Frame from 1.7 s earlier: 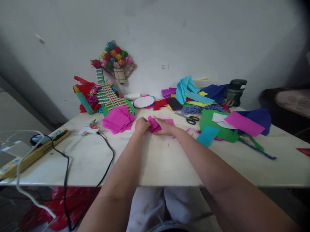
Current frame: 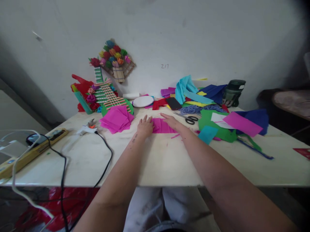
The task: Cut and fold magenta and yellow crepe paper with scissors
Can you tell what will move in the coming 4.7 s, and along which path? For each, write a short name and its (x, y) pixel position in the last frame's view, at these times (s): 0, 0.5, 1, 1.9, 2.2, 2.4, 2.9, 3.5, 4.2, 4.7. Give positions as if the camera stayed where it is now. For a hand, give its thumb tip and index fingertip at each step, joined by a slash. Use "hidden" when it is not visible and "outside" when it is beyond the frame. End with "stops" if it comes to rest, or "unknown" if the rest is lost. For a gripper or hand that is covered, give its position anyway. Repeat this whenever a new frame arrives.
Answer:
left hand: (155, 126)/(155, 123) (155, 127)/(154, 121) (153, 127)/(149, 120) (152, 125)/(148, 119) (151, 124)/(148, 124) (151, 124)/(150, 124) (153, 123)/(153, 123) (153, 127)/(153, 123) (152, 127)/(153, 125) (152, 127)/(154, 123)
right hand: (164, 120)/(160, 113) (153, 126)/(150, 121) unknown

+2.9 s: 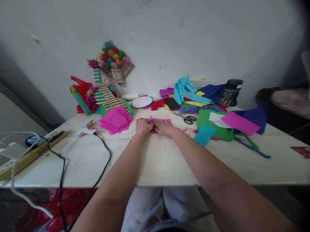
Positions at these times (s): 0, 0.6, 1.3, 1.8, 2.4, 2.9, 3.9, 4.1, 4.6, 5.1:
left hand: (151, 124)/(152, 124) (152, 127)/(151, 124) (151, 127)/(152, 126) (151, 127)/(152, 123) (151, 128)/(154, 123) (152, 127)/(153, 123) (153, 127)/(152, 123) (153, 128)/(150, 121) (155, 124)/(149, 124) (156, 119)/(155, 119)
right hand: (153, 128)/(151, 123) (154, 128)/(151, 122) (153, 128)/(152, 123) (153, 128)/(152, 122) (157, 123)/(156, 115) (161, 123)/(156, 120) (154, 127)/(152, 123) (154, 128)/(153, 121) (154, 129)/(154, 114) (159, 121)/(159, 108)

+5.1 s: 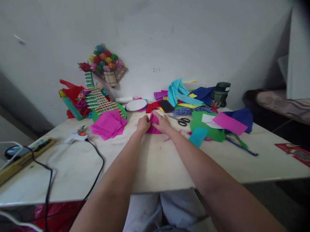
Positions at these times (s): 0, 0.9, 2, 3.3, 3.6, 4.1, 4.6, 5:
folded magenta crepe paper sheet: (155, 124) (160, 126) (155, 122) (138, 116) stops
black-handled scissors: (179, 120) (179, 120) (178, 119) (159, 119) (161, 126) (154, 125) stops
left hand: (151, 122)/(150, 122) (157, 122)/(153, 122) (152, 120)/(152, 121) (135, 116)/(134, 115) stops
right hand: (153, 124)/(153, 111) (157, 118)/(158, 116) (182, 119)/(183, 116) (160, 123)/(159, 122) (160, 129)/(164, 130) (152, 128)/(156, 130) (150, 126)/(151, 129) (149, 126)/(151, 129)

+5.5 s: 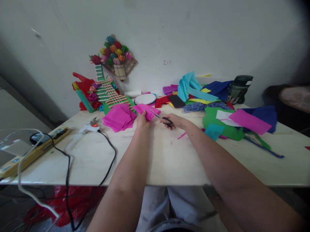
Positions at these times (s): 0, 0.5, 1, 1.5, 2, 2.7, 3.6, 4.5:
left hand: (145, 110)/(144, 108) (145, 111)/(144, 110) (144, 111)/(144, 110) (145, 111)/(144, 109) (147, 110)/(147, 109) (147, 110)/(147, 110) (148, 110)/(146, 110) (150, 108)/(150, 110)

